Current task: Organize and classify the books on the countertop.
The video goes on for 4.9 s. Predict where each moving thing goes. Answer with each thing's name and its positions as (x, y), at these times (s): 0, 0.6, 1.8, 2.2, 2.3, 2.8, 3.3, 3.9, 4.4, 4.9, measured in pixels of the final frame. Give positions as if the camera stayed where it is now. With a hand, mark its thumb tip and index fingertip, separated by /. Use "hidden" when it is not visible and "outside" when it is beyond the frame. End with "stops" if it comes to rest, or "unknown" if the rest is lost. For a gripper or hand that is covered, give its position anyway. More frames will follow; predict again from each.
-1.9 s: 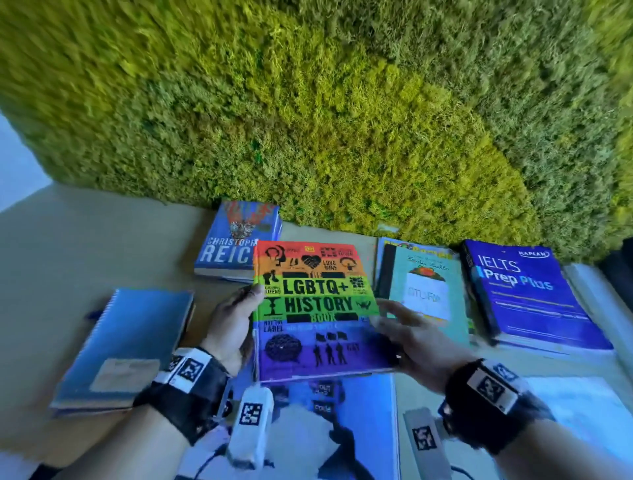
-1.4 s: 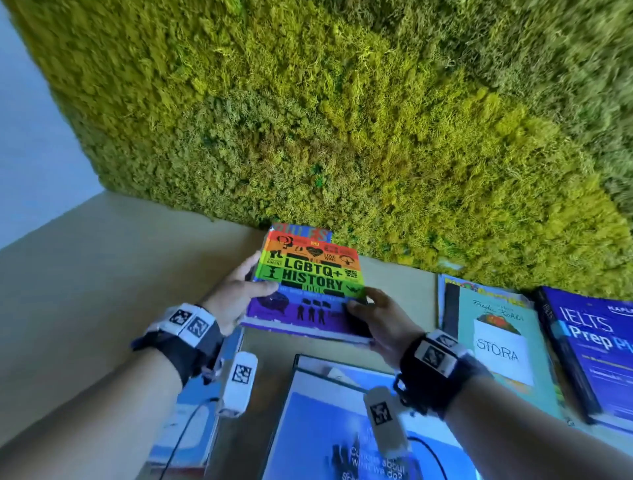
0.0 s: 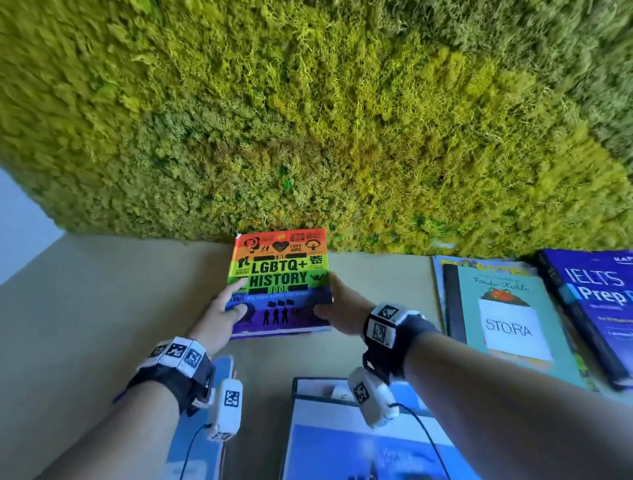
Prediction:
rainbow LGBTQ+ history book: (280, 281) (276, 286) (276, 286) (276, 286) (276, 286) (273, 283) (250, 270) stops
blue Christopher Reich book: (282, 342) (282, 342) (282, 342) (282, 342) (282, 342) (292, 305) (300, 279) (265, 305) stops
blue framed poster: (371, 450) outside (442, 327) (419, 310) (408, 311) (384, 310) (376, 310) (384, 305) (374, 310) (374, 310)
Meat Dishes cookbook: (341, 393) (341, 393) (341, 393) (341, 393) (341, 393) (341, 393) (341, 393) (341, 393) outside (343, 452)
left hand: (245, 303)/(254, 276) (335, 470)/(318, 398) (399, 355)/(375, 324) (397, 343)/(367, 313) (390, 344)/(372, 313) (318, 337)/(331, 327) (283, 332)/(300, 322) (333, 344)/(330, 312) outside/(283, 427) (318, 459)/(311, 452)
right hand: (318, 305)/(319, 277) (442, 476)/(433, 425) (570, 376)/(563, 372) (509, 338)/(505, 337) (497, 340)/(491, 338) (461, 343)/(461, 326) (452, 345)/(453, 327) (459, 368)/(456, 348) outside/(439, 451) outside/(440, 447)

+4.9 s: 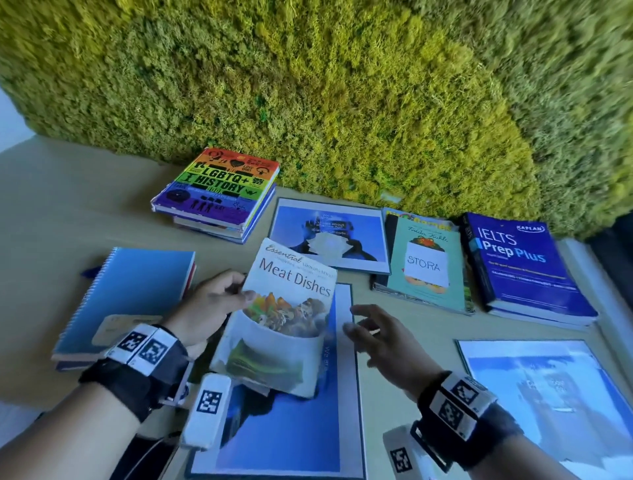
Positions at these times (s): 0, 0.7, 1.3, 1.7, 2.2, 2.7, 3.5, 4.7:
blue framed poster: (292, 411) (292, 411) (292, 411) (295, 368) (340, 321) (325, 235) (332, 222) (332, 222)
Meat Dishes cookbook: (280, 315) (435, 251) (442, 260) stops
yellow Strange Angels book: hidden hidden hidden hidden (274, 415) (274, 415) (304, 374) (285, 271)
left hand: (259, 293)/(255, 295) (420, 248)/(405, 251) (389, 274)/(380, 250) (261, 317)/(249, 293) (279, 294)/(273, 285) (300, 244)/(303, 247) (295, 332)/(279, 321) (281, 305)/(285, 278)
right hand: (346, 325)/(350, 310) (472, 266)/(473, 273) (435, 301)/(438, 282) (343, 349)/(356, 347) (392, 288)/(386, 279) (353, 272)/(354, 244) (342, 346)/(355, 336) (381, 229)/(342, 266)

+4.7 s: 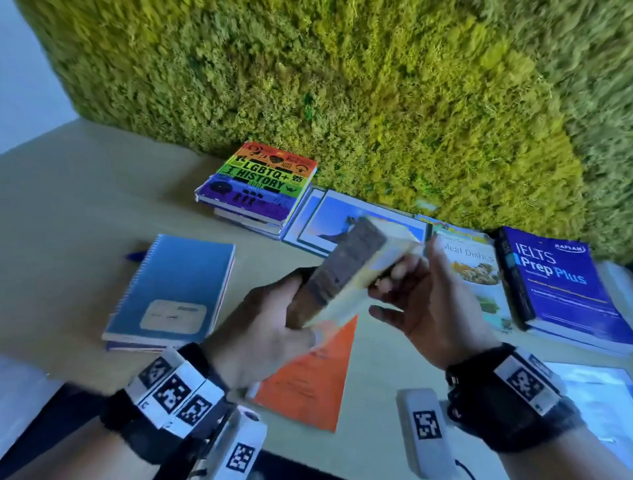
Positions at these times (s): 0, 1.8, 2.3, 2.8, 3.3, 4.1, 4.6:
yellow Strange Angels book: (351, 275) (354, 239) (259, 180) (246, 178) stops
orange constitution booklet: (312, 376) (312, 376) (312, 376) (301, 360) (324, 344) (461, 288) (452, 271)
left hand: (329, 307)/(332, 281) (319, 222)/(325, 202) (223, 164)/(225, 150) (299, 315)/(289, 274) (306, 307)/(313, 286) (450, 296)/(441, 269) (440, 294)/(419, 260)
right hand: (434, 237)/(392, 272) (397, 241)/(392, 245) (278, 180)/(285, 171) (355, 333)/(350, 327) (354, 345)/(353, 337) (492, 302)/(486, 291) (480, 316)/(477, 305)

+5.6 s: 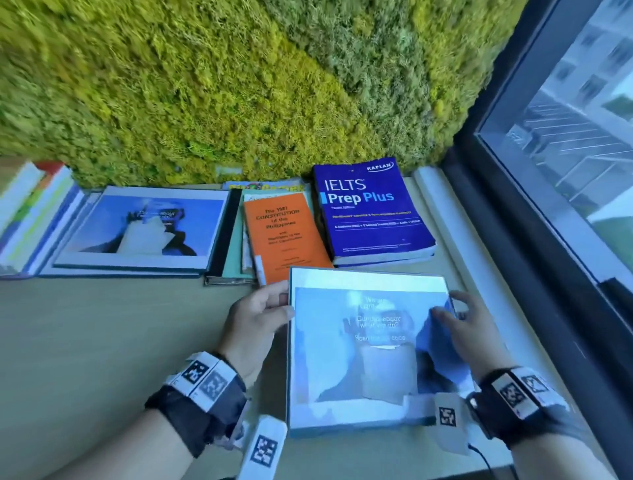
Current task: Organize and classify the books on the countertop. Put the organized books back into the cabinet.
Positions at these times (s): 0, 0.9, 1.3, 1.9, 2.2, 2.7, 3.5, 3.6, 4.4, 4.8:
blue framed poster: (146, 229) hidden hidden hidden hidden (85, 259) (95, 321) (90, 329) (93, 411) (91, 365)
blue framed poster: (376, 346) (157, 229) (165, 230) (160, 262) (151, 277) (145, 311) (149, 371) (154, 378) (167, 463) (175, 405)
left hand: (295, 312)/(292, 286) (86, 266)/(69, 248) (93, 257)/(76, 255) (72, 307)/(63, 301) (35, 306)/(38, 304) (27, 363)/(40, 351) (14, 420)/(1, 408) (11, 434)/outside outside outside
right hand: (430, 309)/(442, 298) (178, 254)/(201, 231) (186, 270)/(203, 240) (180, 298)/(201, 278) (153, 311)/(186, 286) (160, 355)/(184, 333) (187, 407)/(214, 372) (192, 406)/(216, 379) outside outside/(242, 479)

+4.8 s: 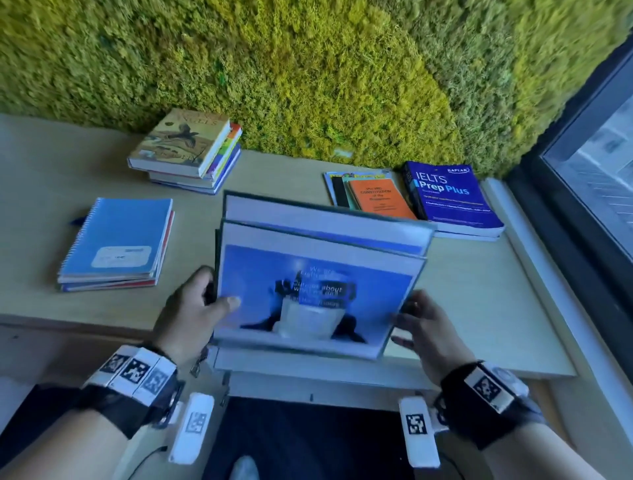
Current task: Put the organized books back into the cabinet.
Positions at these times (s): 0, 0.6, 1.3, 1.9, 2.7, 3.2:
blue framed poster: (315, 292) (315, 282) outside (301, 348) (286, 295) (277, 272)
left hand: (240, 299)/(220, 299) (233, 300)/(229, 294) outside (264, 372)/(255, 347) (273, 372)/(246, 341) (275, 372)/(247, 337)
right hand: (391, 325)/(393, 311) (369, 320)/(368, 317) outside (349, 363)/(349, 366) (316, 316)/(315, 302) (297, 291)/(305, 275)

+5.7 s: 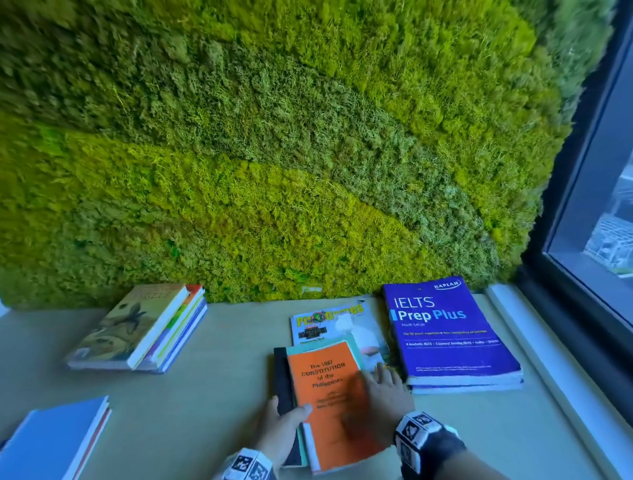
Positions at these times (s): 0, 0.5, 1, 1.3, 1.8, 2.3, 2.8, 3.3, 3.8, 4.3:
Meat Dishes cookbook: hidden hidden outside (302, 458) outside outside outside hidden hidden hidden
orange constitution booklet: (334, 404) (326, 464) outside outside outside outside outside outside outside outside
green Frida Kahlo book: (287, 386) (271, 439) outside (279, 455) (285, 477) (293, 467) outside outside outside outside
games magazine with yellow title: (336, 325) (327, 348) (313, 386) (299, 400) (292, 424) (294, 421) (297, 419) (258, 462) outside outside

